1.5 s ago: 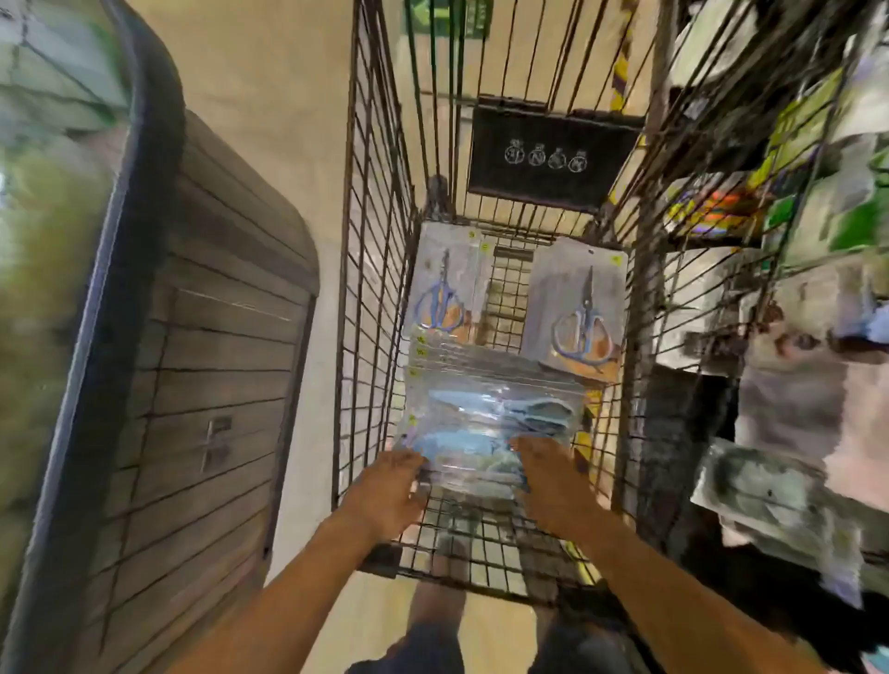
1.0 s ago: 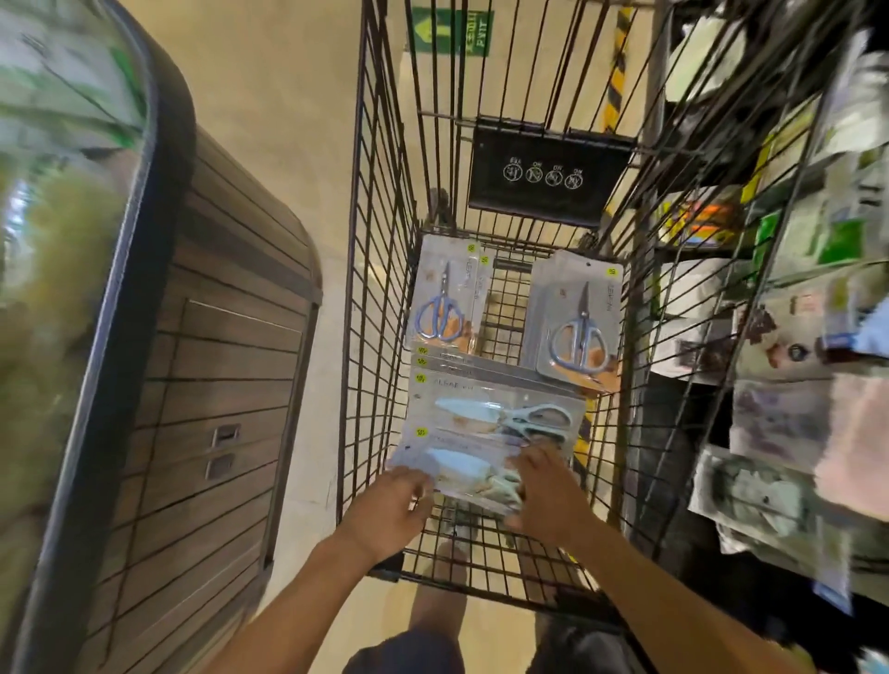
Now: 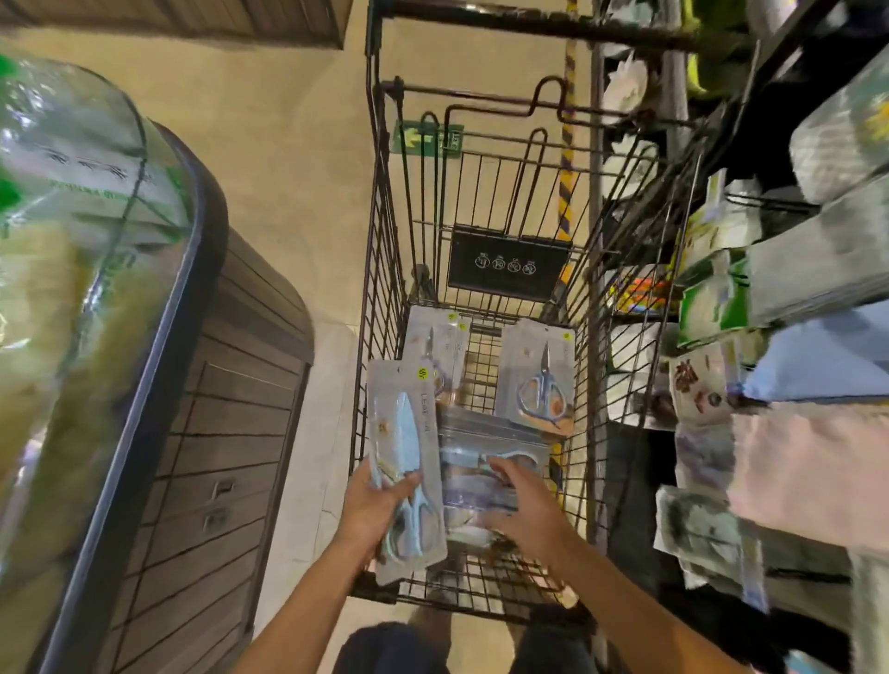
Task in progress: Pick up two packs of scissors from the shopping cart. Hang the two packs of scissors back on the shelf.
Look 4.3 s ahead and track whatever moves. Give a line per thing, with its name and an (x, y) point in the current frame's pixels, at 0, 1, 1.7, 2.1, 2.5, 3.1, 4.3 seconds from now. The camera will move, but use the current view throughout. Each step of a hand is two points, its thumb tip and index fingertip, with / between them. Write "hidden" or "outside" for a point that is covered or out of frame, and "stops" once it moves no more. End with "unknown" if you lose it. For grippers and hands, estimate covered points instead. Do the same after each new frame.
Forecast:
light blue scissors pack: (407, 467) (415, 459) (402, 452) (463, 578) outside hidden hidden
light blue scissors pack: (486, 456) (480, 460) (619, 500) outside hidden hidden hidden
left hand: (421, 477)/(405, 463) (426, 473)/(410, 452) (419, 465)/(370, 390) (472, 619)/(396, 456) outside unknown
right hand: (476, 518)/(482, 461) (495, 495)/(482, 450) (592, 507)/(658, 433) outside outside unknown

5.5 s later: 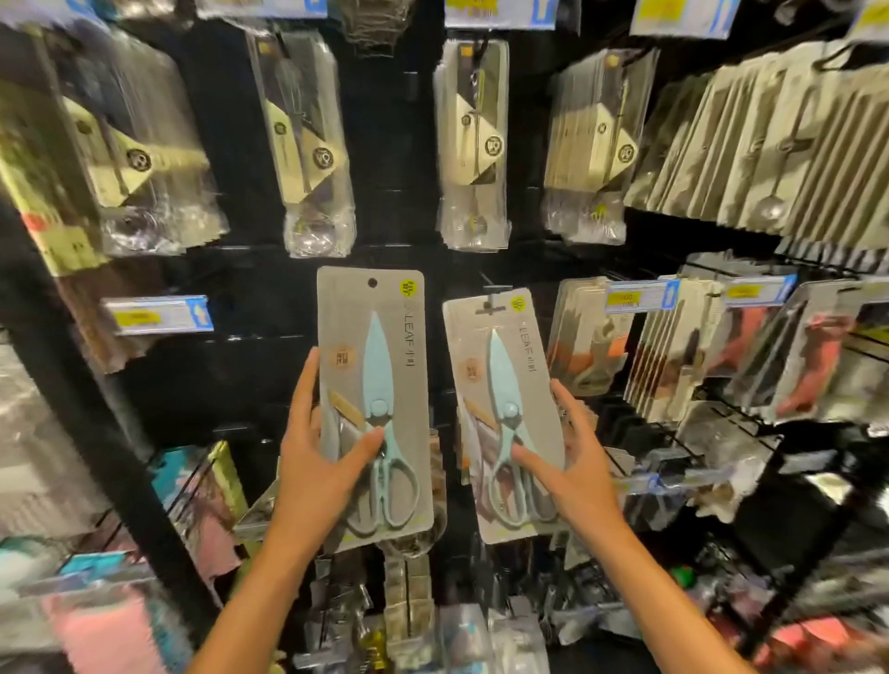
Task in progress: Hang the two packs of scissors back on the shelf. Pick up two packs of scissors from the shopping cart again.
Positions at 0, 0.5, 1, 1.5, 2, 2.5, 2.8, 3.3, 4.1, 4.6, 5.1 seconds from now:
light blue scissors pack: (375, 406) (404, 377) (399, 348) (401, 338) (425, 352) (470, 388) (498, 392) (511, 397) (486, 352) (477, 330) (461, 329)
light blue scissors pack: (506, 413) (515, 381) (490, 344) (479, 329) (511, 279) (511, 279) (511, 279) (511, 279) hidden hidden hidden
left hand: (384, 431)/(316, 350) (400, 406)/(341, 334) (395, 382)/(335, 310) (396, 376)/(333, 304) (421, 389)/(363, 322) (465, 436)/(409, 362) (489, 438)/(437, 357) (501, 439)/(446, 356) (476, 380)/(438, 326) (460, 379)/(437, 332) (336, 498)/(324, 449)
right hand: (512, 447)/(552, 381) (504, 433)/(538, 373) (476, 391)/(513, 341) (463, 370)/(500, 327) (463, 390)/(467, 338) (502, 417)/(505, 369) (524, 419)/(531, 370) (535, 413)/(539, 367) (482, 374)/(501, 324) (477, 377)/(491, 340) (392, 477)/(382, 435)

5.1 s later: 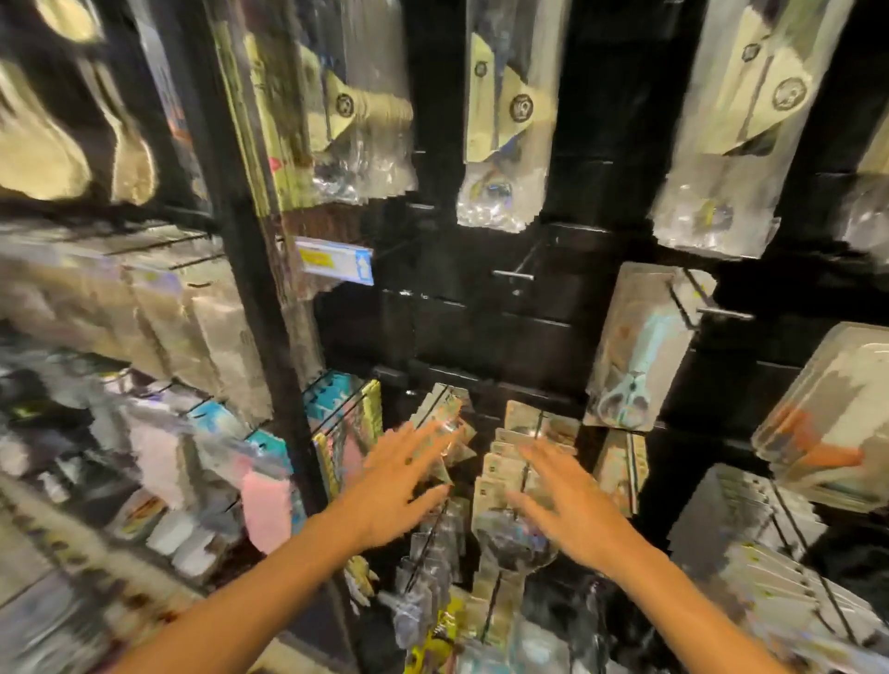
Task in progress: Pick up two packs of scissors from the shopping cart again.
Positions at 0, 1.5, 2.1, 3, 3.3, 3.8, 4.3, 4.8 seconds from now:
left hand: (441, 488)/(445, 432) outside outside outside outside outside outside outside
right hand: (504, 493)/(508, 440) outside outside/(1, 651) outside outside outside outside outside

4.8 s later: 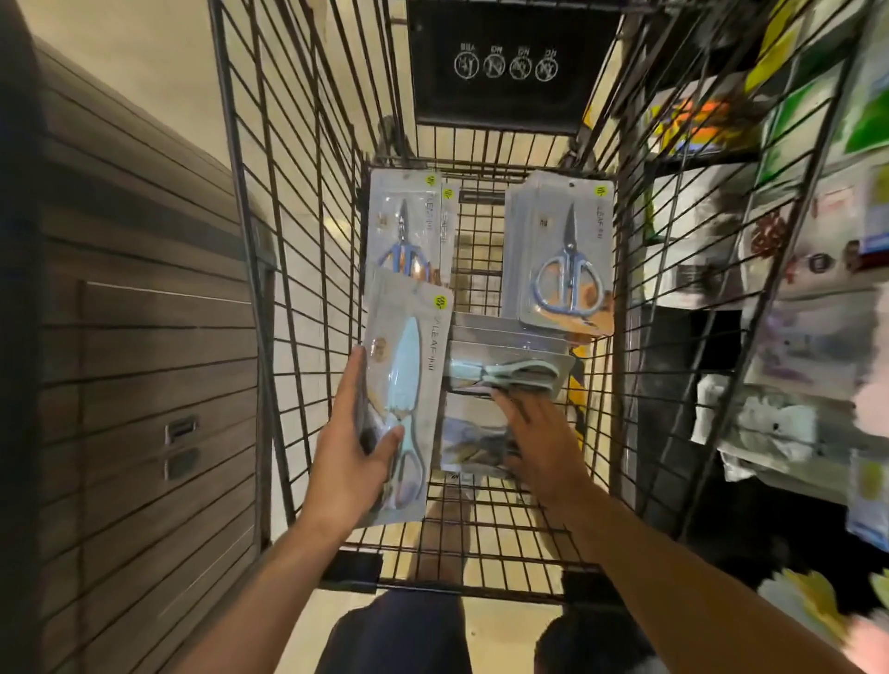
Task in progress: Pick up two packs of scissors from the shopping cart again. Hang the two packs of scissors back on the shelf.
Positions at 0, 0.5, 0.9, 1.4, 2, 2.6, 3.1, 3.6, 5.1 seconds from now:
light blue scissors pack: (400, 400) (391, 396) (337, 398) hidden hidden hidden hidden hidden hidden
dark blue-grey scissors pack: (482, 438) (489, 439) (613, 382) hidden hidden hidden hidden hidden hidden
left hand: (397, 430)/(357, 347) (387, 426)/(340, 329) (342, 438)/(200, 235) unknown
right hand: (496, 458)/(499, 389) (526, 448)/(501, 392) (622, 463)/(694, 363) unknown

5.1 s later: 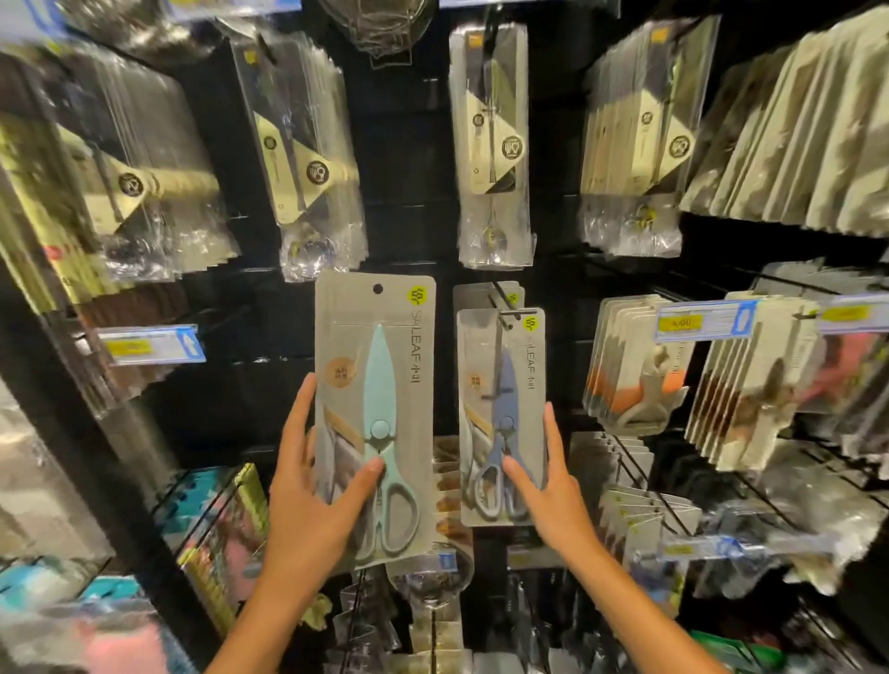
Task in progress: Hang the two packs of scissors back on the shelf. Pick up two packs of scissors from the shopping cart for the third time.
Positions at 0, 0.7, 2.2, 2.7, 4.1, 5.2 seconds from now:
light blue scissors pack: (376, 420) (384, 399) (518, 443) (511, 422) (484, 374) hidden
dark blue-grey scissors pack: (503, 417) (503, 377) (506, 303) (506, 303) hidden hidden
left hand: (383, 466)/(314, 380) (393, 442)/(318, 357) (499, 478)/(458, 384) (509, 459)/(459, 370) (312, 593)/(309, 525) unknown
right hand: (505, 459)/(551, 403) (510, 417)/(553, 365) (556, 457)/(565, 398) (540, 448)/(552, 389) (368, 551)/(347, 518) outside

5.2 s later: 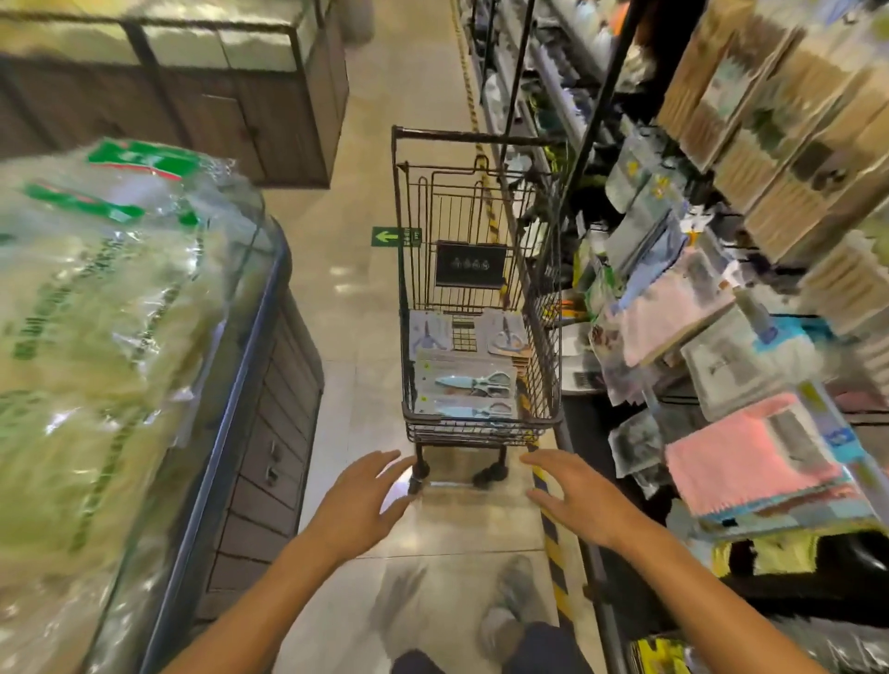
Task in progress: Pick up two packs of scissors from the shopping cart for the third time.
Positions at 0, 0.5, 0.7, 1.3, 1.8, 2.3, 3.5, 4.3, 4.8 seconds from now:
light blue scissors pack: (467, 410) (467, 410) (467, 410) (467, 410) (467, 410) (465, 413) (462, 362) (439, 364) (442, 315)
light blue scissors pack: (467, 381) (467, 381) (467, 381) (467, 381) (467, 381) (467, 381) (467, 381) (477, 383) (490, 331)
left hand: (409, 493)/(411, 451) (464, 399)/(459, 377) (472, 391)/(465, 372) (460, 382)/(456, 371) (451, 408)/(450, 405) (445, 414)/(442, 407) (464, 355)/(440, 333) (442, 364)/(419, 341) (444, 313)/(420, 282)
right hand: (528, 491)/(522, 457) (544, 398)/(534, 381) (537, 387)/(529, 374) (517, 380)/(513, 377) (498, 405)/(491, 394) (479, 412)/(479, 385) (478, 376)/(478, 356) (486, 385)/(477, 369) (503, 334)/(505, 313)

